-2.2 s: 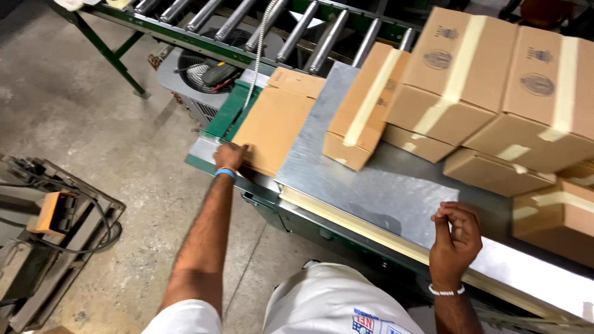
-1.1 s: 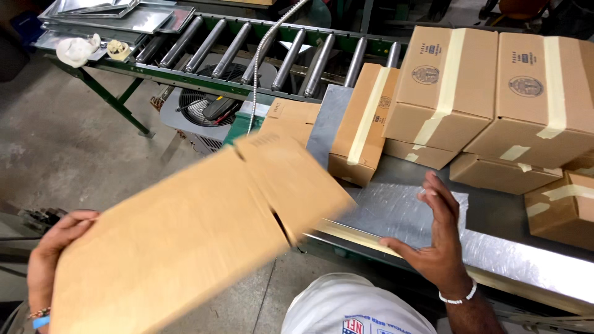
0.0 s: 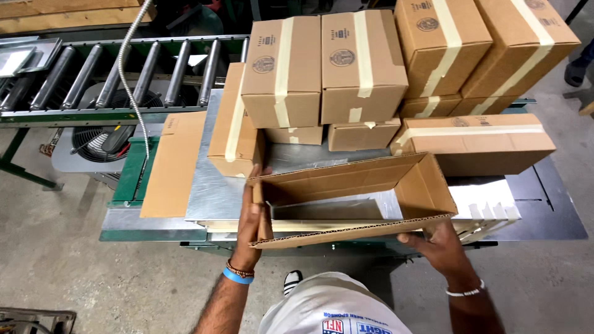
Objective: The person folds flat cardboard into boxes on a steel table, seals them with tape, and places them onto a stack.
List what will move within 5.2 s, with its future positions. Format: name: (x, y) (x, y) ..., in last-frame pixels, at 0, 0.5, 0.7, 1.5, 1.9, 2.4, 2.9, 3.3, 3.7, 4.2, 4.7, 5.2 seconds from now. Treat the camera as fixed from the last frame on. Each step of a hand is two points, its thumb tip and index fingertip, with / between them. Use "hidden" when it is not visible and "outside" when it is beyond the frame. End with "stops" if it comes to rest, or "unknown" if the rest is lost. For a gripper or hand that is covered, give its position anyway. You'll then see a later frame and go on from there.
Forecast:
long brown cardboard box: (348, 201) (338, 195) (339, 194) (329, 193) (333, 185) (330, 187) (329, 186) (332, 186) (329, 185) stops
strip of masking tape: (467, 225) (467, 225) (467, 225) (467, 225) (467, 225) (467, 225) (467, 225) (476, 226) (477, 226) (477, 238) (475, 255) (433, 295)
left hand: (246, 209)/(252, 167) (279, 187)/(264, 153) (273, 177)/(276, 161) (293, 201)/(287, 170) (296, 222)/(294, 170) (292, 218)/(296, 169) (291, 216)/(292, 166) (288, 214)/(291, 168) (285, 211)/(288, 165) (286, 209)/(288, 164) (286, 207)/(288, 162) (289, 205)/(293, 160)
right hand: (399, 236)/(400, 210) (413, 215)/(393, 188) (409, 196)/(402, 180) (388, 193)/(378, 163) (391, 186)/(382, 156) (508, 217)/(503, 205) (482, 214)/(469, 201) (483, 209)/(473, 202) (470, 205)/(466, 203) (486, 241)/(487, 228) (501, 266)/(504, 276) (468, 287)/(465, 285)

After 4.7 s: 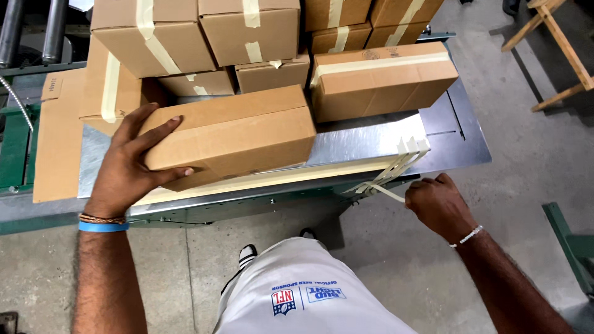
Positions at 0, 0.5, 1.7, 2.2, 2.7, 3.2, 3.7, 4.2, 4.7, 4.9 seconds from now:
long brown cardboard box: (227, 137) (225, 136) (215, 143) stops
strip of masking tape: (388, 193) (341, 237) (206, 164) (212, 146) (193, 131) (176, 115) (189, 109) (207, 113) (211, 113) (215, 114)
left hand: (187, 172)/(178, 120) (189, 170)/(182, 118) (226, 137)/(218, 113) (253, 143)/(249, 135) (163, 172)/(162, 170) (108, 149)/(109, 140) (126, 126)/(115, 123) (134, 126)/(127, 124) (152, 130)/(149, 130) (156, 137)/(155, 137)
right hand: (413, 200)/(416, 208) (379, 223)/(377, 222) (254, 115)/(257, 110) (247, 125)/(270, 91) (266, 96)/(289, 76) (289, 65)/(292, 63) (305, 67)/(304, 67) (322, 73)/(318, 69) (318, 76)/(315, 69) (317, 76)/(313, 68)

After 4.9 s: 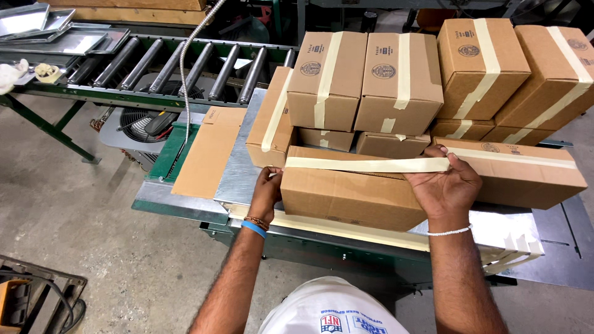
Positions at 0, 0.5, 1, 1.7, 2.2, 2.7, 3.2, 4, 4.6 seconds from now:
strip of masking tape: (360, 165) (371, 165) (365, 193) (371, 186) (377, 178) (364, 184) (358, 185) (341, 177) (350, 183)
left hand: (284, 170)/(281, 170) (307, 179)/(307, 154) (303, 184)/(304, 165) (301, 187)/(301, 168) (304, 187)/(305, 167) (303, 191)/(303, 165) (303, 191)/(303, 166) (429, 226)/(416, 179) (306, 184)/(290, 157)
right hand: (453, 156)/(447, 148) (463, 160)/(467, 156) (477, 178)/(492, 179) (470, 196)/(467, 200) (480, 180)/(483, 177) (460, 191)/(460, 189) (449, 199)/(450, 195) (418, 194)/(418, 192) (410, 198)/(411, 197)

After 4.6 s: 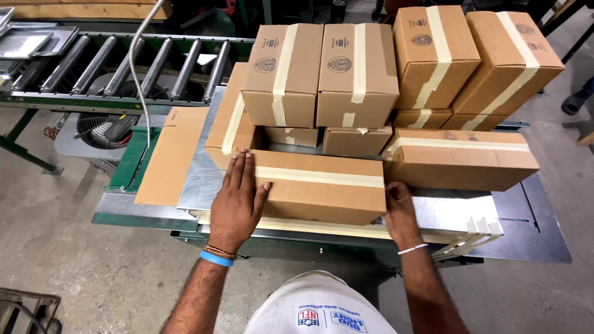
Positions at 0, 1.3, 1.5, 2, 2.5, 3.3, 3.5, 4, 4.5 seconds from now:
long brown cardboard box: (317, 187) (304, 223) (319, 197) (320, 188) (319, 189) (321, 183) (320, 182) (317, 183) (316, 183)
strip of masking tape: (461, 238) (461, 238) (461, 238) (461, 238) (461, 238) (461, 238) (461, 238) (478, 237) (489, 241)
left hand: (269, 183)/(252, 155) (169, 225)/(214, 222) (228, 225)/(226, 216) (264, 182)/(253, 199) (267, 187)/(238, 161) (297, 207)/(285, 164) (297, 208)/(284, 166) (293, 208)/(281, 165) (287, 207)/(279, 170)
right hand: (379, 187)/(380, 186) (434, 231)/(395, 231) (434, 231)/(405, 209) (384, 193)/(383, 186) (372, 199)/(400, 150) (393, 185)/(388, 166) (462, 206)/(459, 195) (477, 223)/(473, 208) (475, 216)/(471, 215)

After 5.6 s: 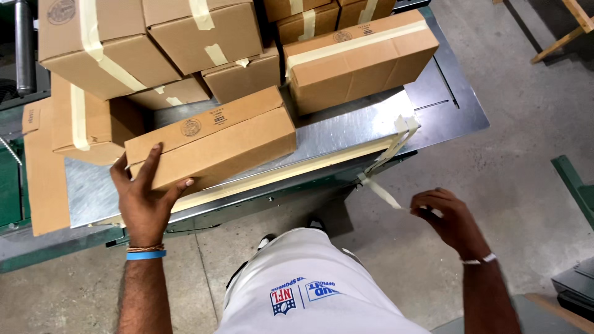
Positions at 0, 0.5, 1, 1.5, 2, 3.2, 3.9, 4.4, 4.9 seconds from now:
long brown cardboard box: (212, 141) (212, 140) (209, 148) (200, 149) (200, 149) (200, 149) (200, 149) (200, 149) (210, 144)
strip of masking tape: (382, 193) (253, 238) (177, 170) (169, 150) (164, 139) (132, 136) (144, 141) (172, 134) (113, 139)
left hand: (191, 182)/(158, 147) (198, 180)/(160, 140) (199, 180)/(168, 139) (253, 147)/(222, 118) (266, 146)/(236, 123) (129, 150)/(129, 154) (143, 149)/(141, 152) (157, 155)/(162, 168) (168, 157)/(150, 133)
right hand: (412, 214)/(410, 210) (306, 195)/(312, 187) (241, 96)/(239, 98) (249, 107)/(240, 100) (239, 116)/(253, 82) (264, 87)/(288, 70) (271, 94)/(286, 70) (273, 96)/(289, 72) (280, 95)/(303, 73)

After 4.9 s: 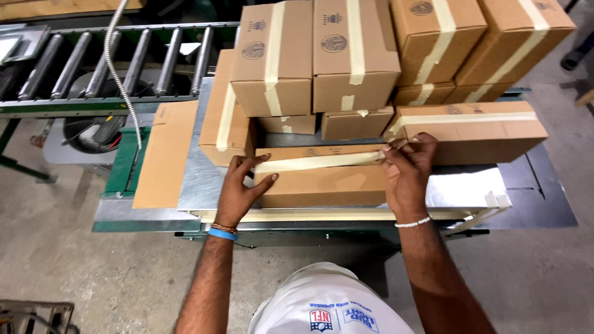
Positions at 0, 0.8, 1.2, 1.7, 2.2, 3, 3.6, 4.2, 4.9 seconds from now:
long brown cardboard box: (321, 176) (327, 178) (327, 179) (322, 178) (322, 178) (325, 175) (324, 177) (325, 178) (439, 153)
strip of masking tape: (323, 161) (327, 165) (325, 166) (321, 166) (321, 166) (324, 163) (323, 168) (324, 170) (439, 153)
left hand: (276, 177)/(269, 154) (276, 179)/(267, 156) (275, 180)/(267, 157) (383, 199)/(376, 167) (338, 194)/(321, 162) (273, 184)/(268, 163) (278, 188)/(260, 164) (277, 192)/(258, 168) (374, 195)/(345, 152)
right hand: (386, 150)/(414, 138) (401, 159)/(411, 163) (395, 163)/(404, 166) (393, 164)/(400, 169) (391, 166)/(398, 171) (393, 162)/(387, 164) (388, 173)/(389, 180) (384, 174)/(384, 171) (540, 163)/(537, 146)

